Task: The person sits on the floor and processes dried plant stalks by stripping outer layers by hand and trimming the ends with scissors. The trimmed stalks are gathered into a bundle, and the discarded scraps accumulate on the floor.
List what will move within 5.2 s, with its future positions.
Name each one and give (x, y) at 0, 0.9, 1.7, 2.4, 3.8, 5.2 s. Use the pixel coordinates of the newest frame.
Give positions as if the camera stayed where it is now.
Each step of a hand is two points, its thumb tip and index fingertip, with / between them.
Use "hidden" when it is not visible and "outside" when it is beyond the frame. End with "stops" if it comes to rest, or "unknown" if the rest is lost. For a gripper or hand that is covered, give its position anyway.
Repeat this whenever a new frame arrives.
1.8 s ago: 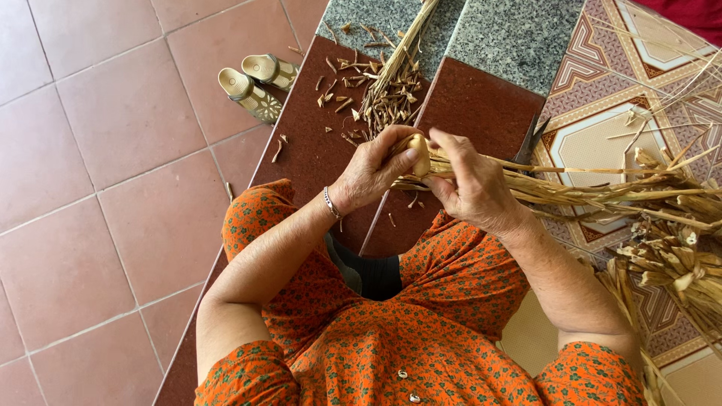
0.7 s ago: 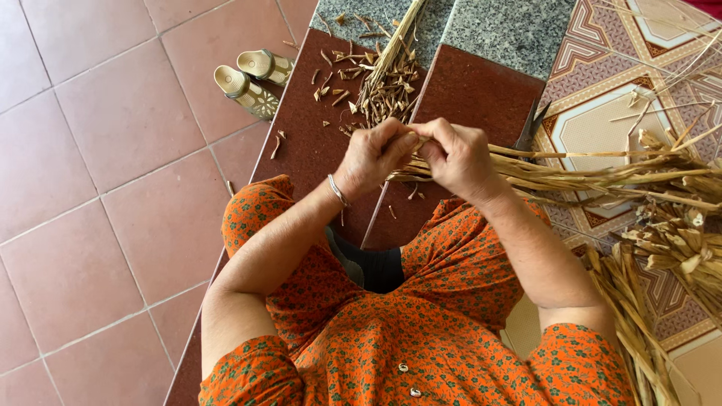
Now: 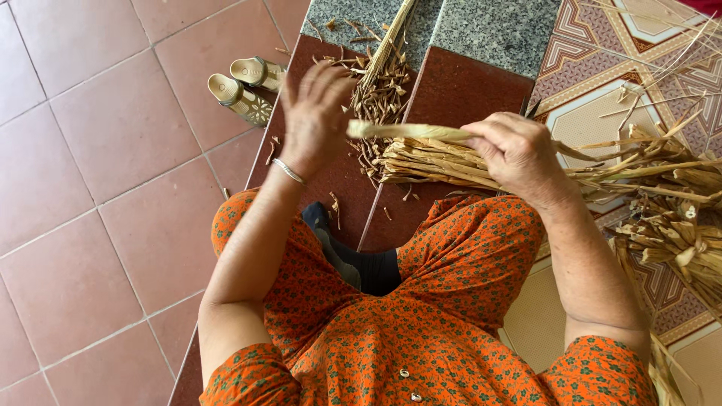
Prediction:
dried plant stalk: (463, 135) (424, 138) (412, 145) (407, 148) (415, 141) (514, 95)
left hand: (358, 107)/(358, 87) (399, 143)/(401, 132) (400, 138)/(408, 130) (401, 137)/(405, 138) (407, 158)/(401, 146) (382, 140)/(381, 140)
right hand: (466, 137)/(467, 129) (455, 147)/(454, 150) (414, 162)/(419, 133) (412, 148)/(407, 126) (434, 154)/(432, 142) (539, 94)/(567, 72)

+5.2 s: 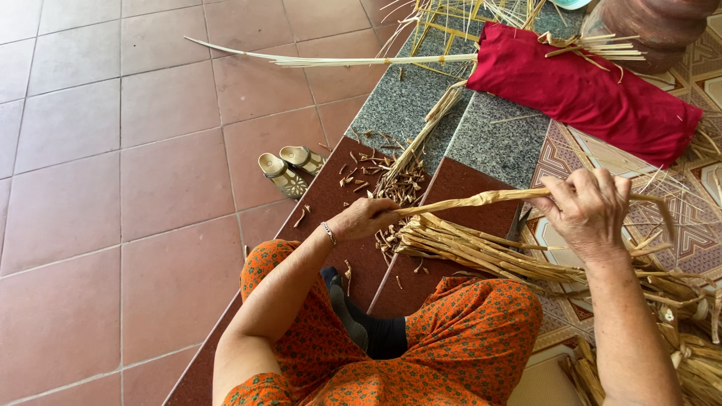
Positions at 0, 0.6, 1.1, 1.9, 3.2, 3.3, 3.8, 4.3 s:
dried plant stalk: (508, 195) (454, 217) (435, 223) (445, 287) (439, 299) (440, 299) (460, 314) (475, 316)
dried plant stalk: hidden hidden hidden hidden (466, 263) (468, 264) (493, 249) (481, 256)
left hand: (398, 216)/(396, 216) (418, 239)/(416, 237) (397, 209)/(404, 196) (337, 205)/(347, 207) (393, 219)/(404, 221) (390, 221)/(401, 221) (398, 255)/(372, 238) (433, 262)/(438, 250)
right hand: (527, 198)/(548, 185) (435, 237)/(433, 211) (444, 230)/(444, 227) (541, 331)/(550, 328) (432, 250)/(438, 247) (428, 254)/(434, 246) (480, 245)/(482, 246) (471, 257)/(472, 256)

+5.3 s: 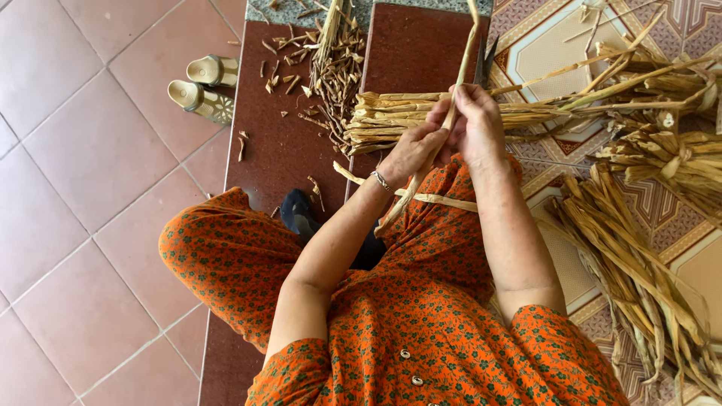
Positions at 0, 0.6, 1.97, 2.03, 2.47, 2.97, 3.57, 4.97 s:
dried plant stalk: (446, 201) (446, 201) (466, 205) (466, 205) (469, 170) (452, 26) (412, 28) hidden
dried plant stalk: (449, 122) (481, 132) (510, 181) (511, 182) (504, 167) (448, 20) (410, 23) hidden
dried plant stalk: hidden hidden hidden hidden hidden hidden (466, 91) (435, 130)
left hand: (445, 126)/(451, 141) (468, 149)/(472, 167) (362, 173)/(367, 161) (362, 178)/(370, 162) (368, 162)/(371, 149) (401, 45)/(402, 37) (387, 89)/(391, 68) (435, 130)/(443, 148)
right hand: (462, 89)/(456, 92) (510, 80)/(507, 81) unknown

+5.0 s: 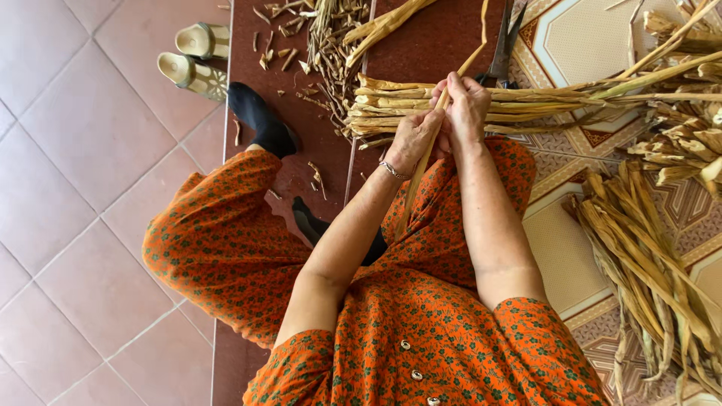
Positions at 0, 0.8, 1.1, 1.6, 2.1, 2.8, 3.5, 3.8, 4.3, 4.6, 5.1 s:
dried plant stalk: (440, 108) (469, 120) (462, 124) (469, 78) outside (413, 8) hidden hidden hidden hidden hidden
dried plant stalk: hidden hidden hidden hidden hidden (452, 88) (446, 80) (365, 96) (314, 115) (318, 120) (306, 117)
left hand: (440, 109)/(448, 130) (442, 179)/(453, 185) (414, 199)/(423, 202) (367, 165)/(369, 161) (357, 51)/(346, 34) (397, 92)/(398, 81) (378, 123)/(380, 93) (312, 108)/(311, 90) (267, 126)/(266, 111) (275, 118)/(271, 115) (276, 126)/(263, 112)
right hand: (454, 71)/(443, 83) (508, 61)/(493, 71) (513, 57)/(495, 62) outside (463, 67)/(463, 64) (447, 89)/(450, 89) (434, 91)/(434, 57) (404, 96)/(397, 87) (334, 114)/(323, 99) (340, 112)/(337, 120) (323, 115)/(328, 108)

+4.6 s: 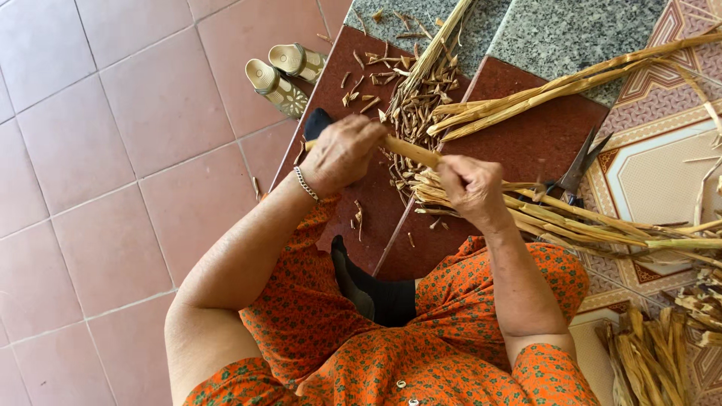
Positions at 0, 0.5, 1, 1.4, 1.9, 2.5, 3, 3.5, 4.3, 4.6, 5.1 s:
dried plant stalk: (420, 155) (421, 148) (434, 166) (436, 170) (437, 173) (477, 142) (441, 160) (464, 144) (534, 104) (527, 106) hidden
dried plant stalk: hidden hidden hidden hidden hidden hidden hidden hidden (558, 195) (576, 198) (559, 158)
left hand: (385, 141)/(383, 137) (395, 147)/(390, 132) (417, 176)/(417, 157) (429, 185)/(436, 156) (432, 177)/(430, 165) (404, 152)/(411, 145) (408, 158)/(411, 148) (368, 140)/(370, 135) (465, 126)/(456, 118) (482, 163)/(489, 156) (482, 149)/(489, 140)
right hand: (442, 156)/(434, 161) (434, 152)/(438, 148) (446, 154)/(446, 152) (447, 155)/(446, 152) (441, 164)/(442, 158) (500, 138)/(500, 130) (443, 160)/(450, 158) (504, 151)/(522, 152) (647, 138)/(647, 140) (655, 135)/(655, 135) (555, 143)/(550, 139)

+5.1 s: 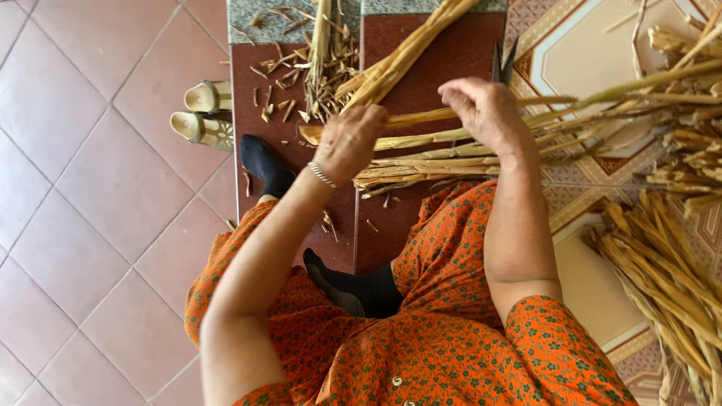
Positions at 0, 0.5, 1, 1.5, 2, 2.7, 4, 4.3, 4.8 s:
dried plant stalk: (434, 115) (347, 140) (323, 154) (322, 160) (310, 166) (312, 161) (336, 170) (330, 168) (345, 146)
left hand: (379, 127)/(383, 115) (294, 144)/(292, 141) (291, 145)/(287, 142) (294, 156)/(296, 156) (302, 154)/(296, 145) (326, 166)/(320, 157) (355, 162)/(353, 149) (345, 160)/(347, 149) (306, 177)/(311, 142)
right hand: (441, 92)/(439, 88) (391, 132)/(389, 122) (370, 152)/(362, 132) (365, 140)/(363, 137) (353, 154)/(351, 141) (353, 149)/(345, 138) (362, 157)/(355, 150) (349, 156)/(354, 149) (388, 131)/(386, 117)

